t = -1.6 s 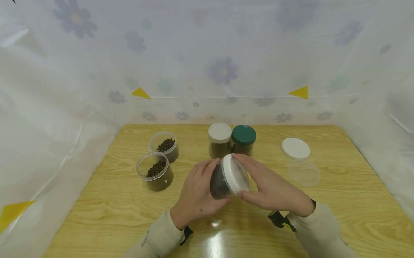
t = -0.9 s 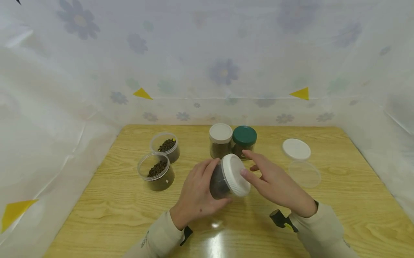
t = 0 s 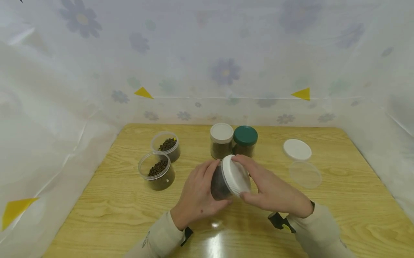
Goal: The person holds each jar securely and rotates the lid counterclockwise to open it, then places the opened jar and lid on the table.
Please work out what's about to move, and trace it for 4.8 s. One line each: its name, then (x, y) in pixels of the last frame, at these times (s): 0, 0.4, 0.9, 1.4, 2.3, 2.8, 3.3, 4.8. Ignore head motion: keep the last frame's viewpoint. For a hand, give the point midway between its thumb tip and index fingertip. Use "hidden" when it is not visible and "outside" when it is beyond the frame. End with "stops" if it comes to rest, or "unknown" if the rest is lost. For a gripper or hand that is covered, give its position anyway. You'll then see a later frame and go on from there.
wide clear plastic jar of coffee beans: (221, 182) (220, 182) (220, 182) (222, 182) (221, 186) (218, 186) (204, 195) (147, 201)
wide white ribbed lid: (236, 176) (235, 177) (236, 176) (239, 177) (238, 179) (242, 179) (244, 181) (247, 184)
left hand: (228, 181) (226, 181) (227, 181) (229, 182) (228, 183) (220, 184) (203, 194) (144, 203)
right hand: (238, 175) (237, 176) (238, 167) (239, 166) (236, 178) (239, 177) (241, 178) (243, 183)

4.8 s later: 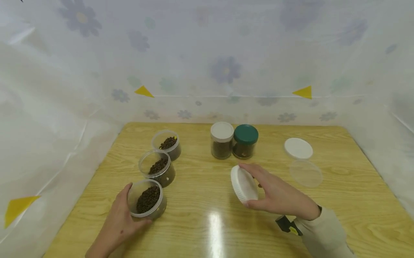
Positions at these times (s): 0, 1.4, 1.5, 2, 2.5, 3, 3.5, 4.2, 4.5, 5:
wide white ribbed lid: (245, 185) (307, 202) (309, 203) (316, 202) (324, 203) stops
left hand: (144, 202) (195, 193) (197, 193) (198, 195) (199, 195) (203, 169) (209, 153) (218, 132) (219, 131) (225, 136)
right hand: (242, 182) (302, 204) (305, 204) (310, 204) (304, 181) (277, 174) (263, 168) (255, 164) (252, 166) (251, 166)

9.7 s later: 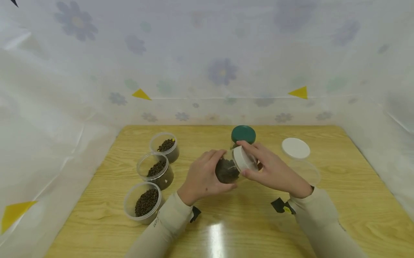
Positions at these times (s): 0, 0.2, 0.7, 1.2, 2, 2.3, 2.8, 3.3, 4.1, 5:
right hand: (241, 156) (242, 157) (246, 151) (245, 155) (246, 157) (251, 153) (250, 154) (245, 161) (249, 155) (245, 163)

